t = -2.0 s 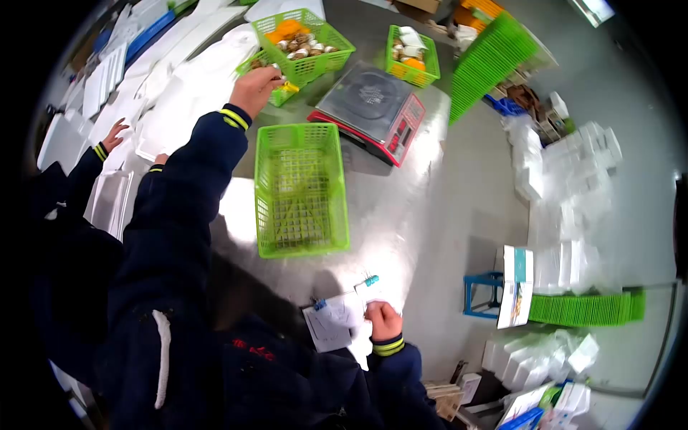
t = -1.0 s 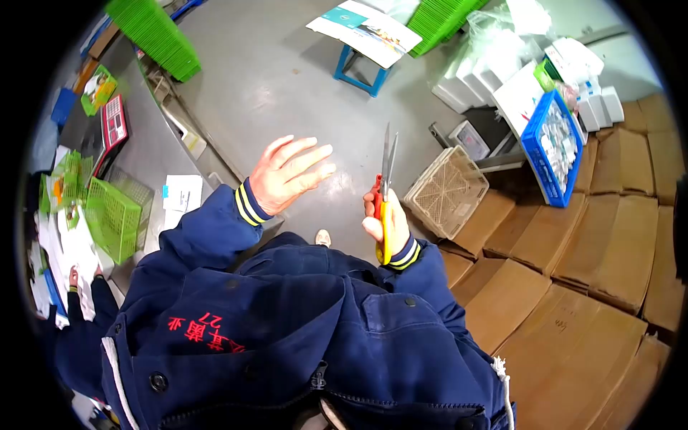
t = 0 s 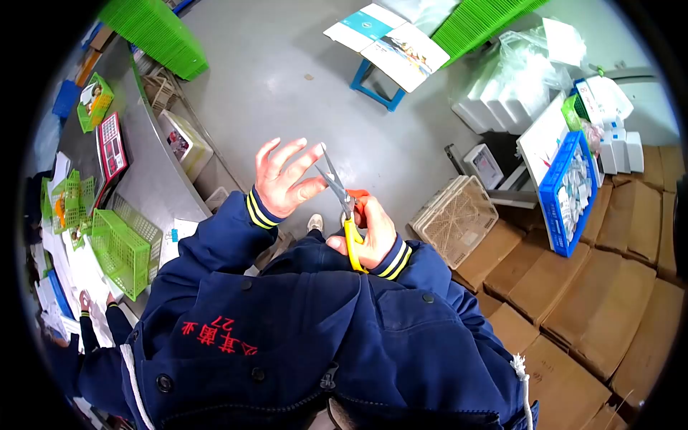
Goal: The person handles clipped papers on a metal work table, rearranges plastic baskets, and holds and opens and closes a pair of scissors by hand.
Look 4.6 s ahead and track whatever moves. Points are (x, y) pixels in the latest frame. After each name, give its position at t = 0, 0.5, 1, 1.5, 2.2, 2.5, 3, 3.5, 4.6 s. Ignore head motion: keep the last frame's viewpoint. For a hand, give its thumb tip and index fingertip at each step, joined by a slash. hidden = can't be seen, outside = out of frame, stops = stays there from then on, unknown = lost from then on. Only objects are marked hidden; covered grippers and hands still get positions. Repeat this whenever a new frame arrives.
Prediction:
scissors with red and yellow handles: (348, 206) (381, 193) (400, 188) (399, 190) (394, 195) (398, 191) (401, 196) (399, 201) (378, 181)
left hand: (317, 182)/(327, 177) (355, 162)/(368, 157) (355, 166)/(375, 160) (353, 170)/(367, 171) (345, 165)/(373, 169) (346, 167)/(373, 172) (344, 168)/(372, 182) (342, 166)/(371, 187) (348, 158)/(364, 147)
right hand: (330, 244)/(348, 203) (369, 220)/(380, 192) (387, 212)/(399, 192) (396, 222)/(400, 181) (392, 222)/(394, 191) (392, 216)/(406, 205) (403, 222)/(409, 188) (405, 225)/(404, 194) (368, 211)/(379, 173)

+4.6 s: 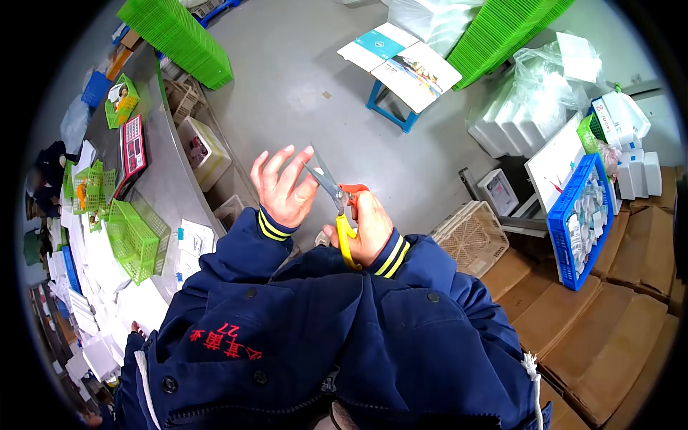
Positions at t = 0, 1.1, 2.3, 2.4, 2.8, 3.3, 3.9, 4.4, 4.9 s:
scissors with red and yellow handles: (341, 201) (355, 198) (363, 220) (363, 220) (361, 224) (351, 216) (347, 217) (347, 217) (345, 203)
left hand: (310, 178)/(316, 167) (314, 182)/(318, 169) (316, 200)/(325, 203) (315, 198)/(326, 202) (316, 200)/(327, 200) (310, 190)/(314, 190) (305, 189)/(311, 191) (305, 186)/(314, 182) (325, 187)/(322, 170)
right hand: (329, 230)/(343, 194) (340, 222)/(358, 204) (363, 243)/(369, 211) (360, 243)/(369, 210) (360, 242)/(369, 219) (345, 245)/(351, 207) (339, 244)/(348, 209) (343, 234)/(356, 225) (333, 228)/(350, 197)

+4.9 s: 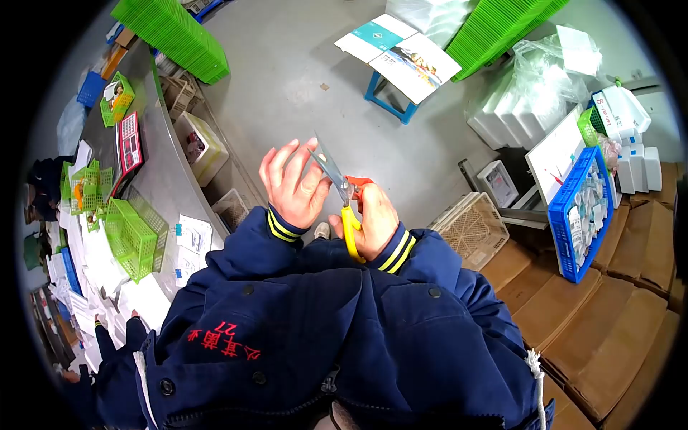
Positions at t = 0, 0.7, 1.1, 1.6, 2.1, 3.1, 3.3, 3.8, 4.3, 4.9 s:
scissors with red and yellow handles: (346, 193) (340, 185) (338, 181) (361, 170) (358, 184) (353, 195) (353, 195) (355, 194) (363, 185) (357, 183)
left hand: (325, 177)/(322, 160) (323, 173)/(321, 149) (317, 173)/(312, 144) (321, 171)/(317, 150) (292, 157)/(307, 167) (309, 180)/(317, 178) (308, 179)/(316, 178) (307, 171)/(317, 174) (291, 147)/(297, 174) (289, 145)/(291, 170)
right hand: (334, 219)/(351, 187) (327, 210)/(349, 184) (331, 203)/(354, 180) (342, 194)/(362, 182) (349, 208)/(363, 183) (351, 213)/(369, 193) (350, 212)/(367, 192) (345, 213)/(360, 188) (348, 204)/(343, 208) (343, 202)/(338, 206)

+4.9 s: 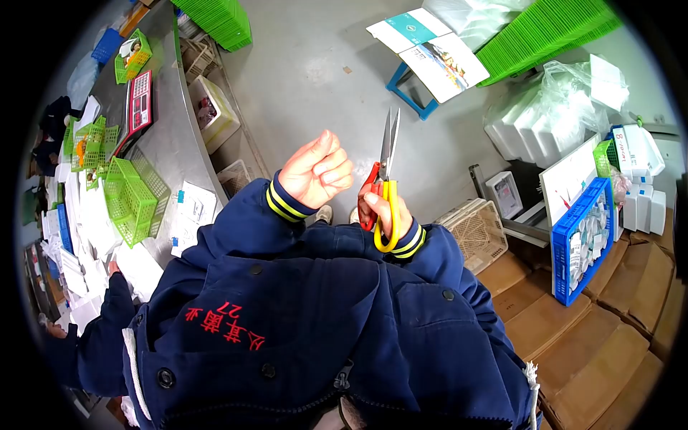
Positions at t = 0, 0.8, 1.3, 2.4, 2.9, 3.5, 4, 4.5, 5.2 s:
left hand: (324, 128)/(323, 155) (348, 174)/(365, 152) (353, 176)/(363, 153) (351, 178)/(362, 153) (347, 179)/(358, 161) (341, 175)/(356, 161) (339, 175)/(357, 159) (355, 184)/(364, 156) (356, 184)/(365, 154)
right hand: (367, 195)/(361, 198) (380, 189)/(405, 169) (380, 188)/(405, 169) (371, 200)/(390, 188) (377, 205)/(397, 174) (373, 210)/(393, 180) (372, 208)/(392, 195) (367, 202)/(393, 180) (375, 196)/(401, 179)

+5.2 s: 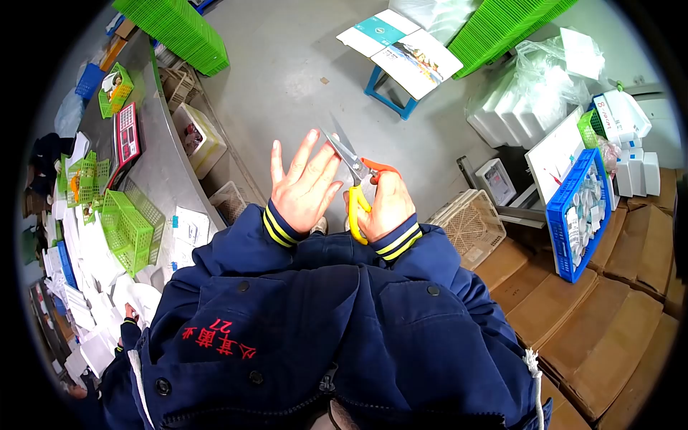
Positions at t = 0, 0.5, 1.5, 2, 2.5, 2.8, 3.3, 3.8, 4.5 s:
scissors with red and yellow handles: (358, 174) (358, 172) (357, 174) (365, 172) (367, 166) (381, 159) (386, 162) (388, 162) (380, 159)
left hand: (332, 186)/(335, 155) (335, 188)/(337, 154) (334, 188)/(335, 153) (335, 189)/(339, 159) (333, 186)/(335, 159) (319, 176)/(315, 176) (328, 186)/(320, 185) (326, 181)/(331, 174) (368, 201)/(362, 162)
right hand: (352, 196)/(375, 175) (354, 191)/(376, 170) (352, 195)/(373, 180) (351, 196)/(372, 166) (352, 187)/(362, 181) (392, 167)/(374, 192) (400, 168)/(384, 194) (401, 171)/(381, 191) (354, 180)/(366, 176)

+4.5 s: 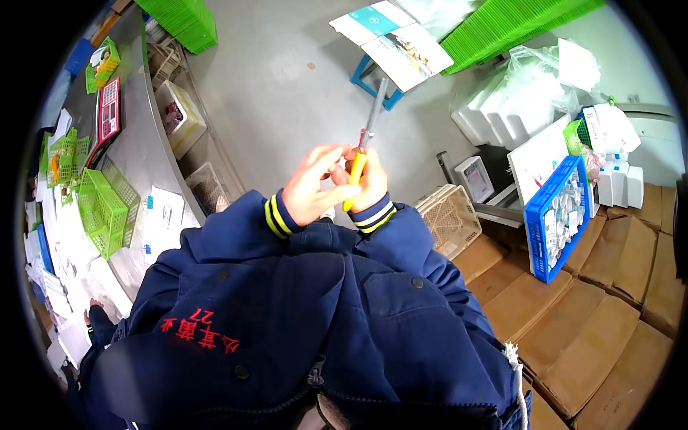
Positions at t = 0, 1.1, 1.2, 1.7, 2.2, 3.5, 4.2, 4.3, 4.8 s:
scissors with red and yellow handles: (363, 145) (314, 160) (311, 162) (320, 180) (326, 180) (325, 175) stops
left hand: (349, 187)/(345, 147) (327, 188)/(328, 141) (320, 189)/(327, 144) (326, 207)/(338, 168) (336, 211)/(336, 159) (336, 207)/(329, 150) (333, 204)/(327, 156) (333, 204)/(325, 151) (333, 213)/(327, 147)
right hand: (335, 165)/(348, 162) (320, 179)/(324, 168) (324, 178)/(327, 171) (348, 152)/(347, 155) (356, 152)/(351, 158) (360, 148)/(352, 154) (358, 149)/(348, 161) (361, 146)/(350, 159) (357, 153)/(356, 155)

